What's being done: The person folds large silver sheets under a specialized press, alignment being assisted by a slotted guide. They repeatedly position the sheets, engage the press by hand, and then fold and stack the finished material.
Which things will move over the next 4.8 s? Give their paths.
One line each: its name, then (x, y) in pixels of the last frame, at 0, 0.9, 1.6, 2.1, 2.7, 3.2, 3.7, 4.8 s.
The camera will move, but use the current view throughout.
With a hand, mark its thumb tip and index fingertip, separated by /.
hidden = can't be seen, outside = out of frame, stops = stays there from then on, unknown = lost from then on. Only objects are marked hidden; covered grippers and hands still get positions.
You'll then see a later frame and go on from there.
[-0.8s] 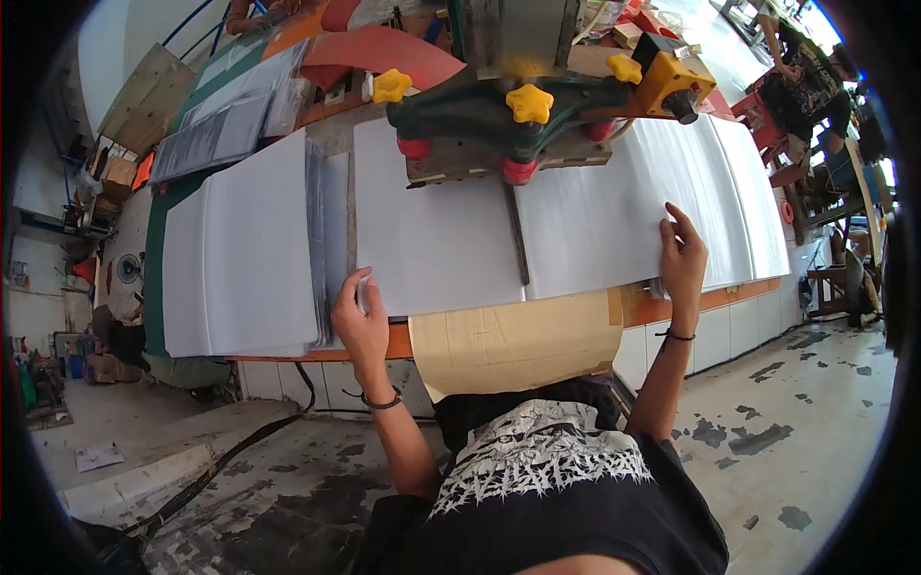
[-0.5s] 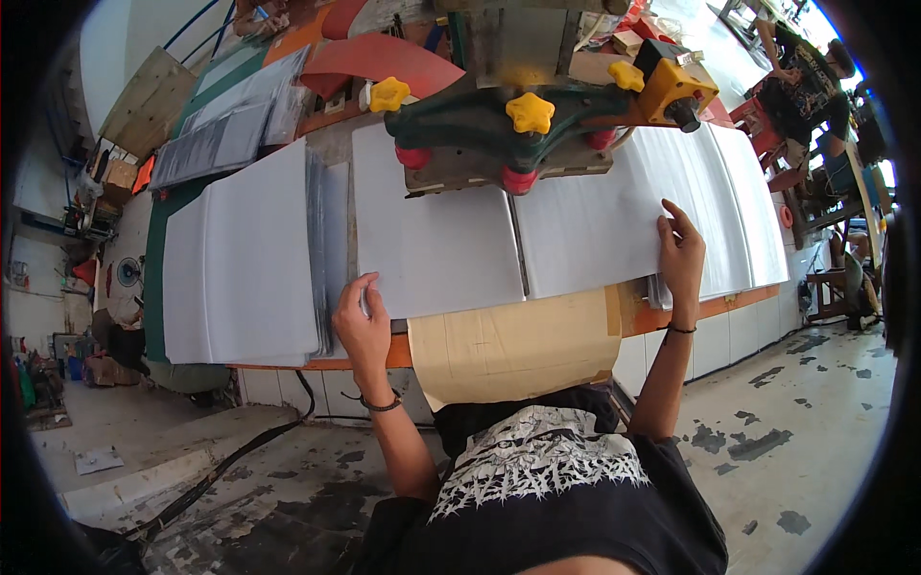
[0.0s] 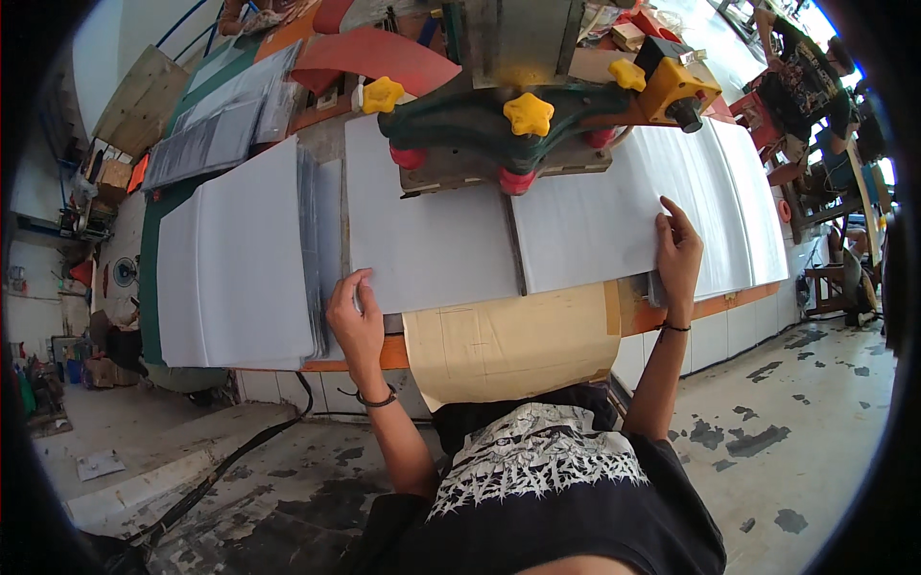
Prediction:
right hand: (662, 216)/(663, 198) (664, 217)/(664, 201) (666, 217)/(665, 199) (667, 218)/(666, 201) (667, 219)/(666, 203) (666, 217)/(664, 202) (667, 212)/(665, 202) (649, 238)/(649, 232)

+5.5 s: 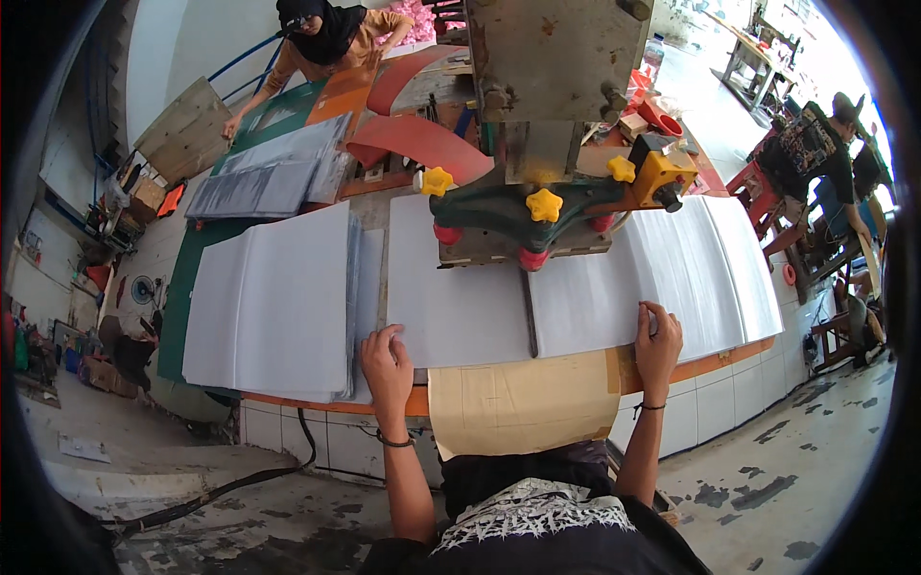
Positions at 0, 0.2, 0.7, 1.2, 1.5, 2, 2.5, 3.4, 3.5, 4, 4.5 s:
large silver sheet with a center fold: (527, 293) (527, 294) (528, 293) (526, 291) (528, 291) (528, 291) (527, 292) (523, 289) (526, 289) (527, 289) (533, 331)
left hand: (396, 340)/(398, 328) (397, 340)/(398, 328) (400, 339)/(401, 328) (399, 339)/(400, 327) (400, 338)/(400, 328) (398, 340)/(400, 329) (398, 342)/(398, 330) (402, 339)/(392, 323) (402, 339)/(389, 321) (404, 340)/(395, 324) (410, 403)/(376, 373)
right hand: (645, 309)/(646, 306) (645, 310)/(646, 306) (645, 309)/(646, 305) (644, 309)/(644, 306) (643, 310)/(645, 306) (644, 310)/(645, 306) (643, 313)/(644, 309) (644, 309)/(656, 294) (645, 308)/(656, 296) (650, 306)/(658, 301) (669, 357)/(674, 342)

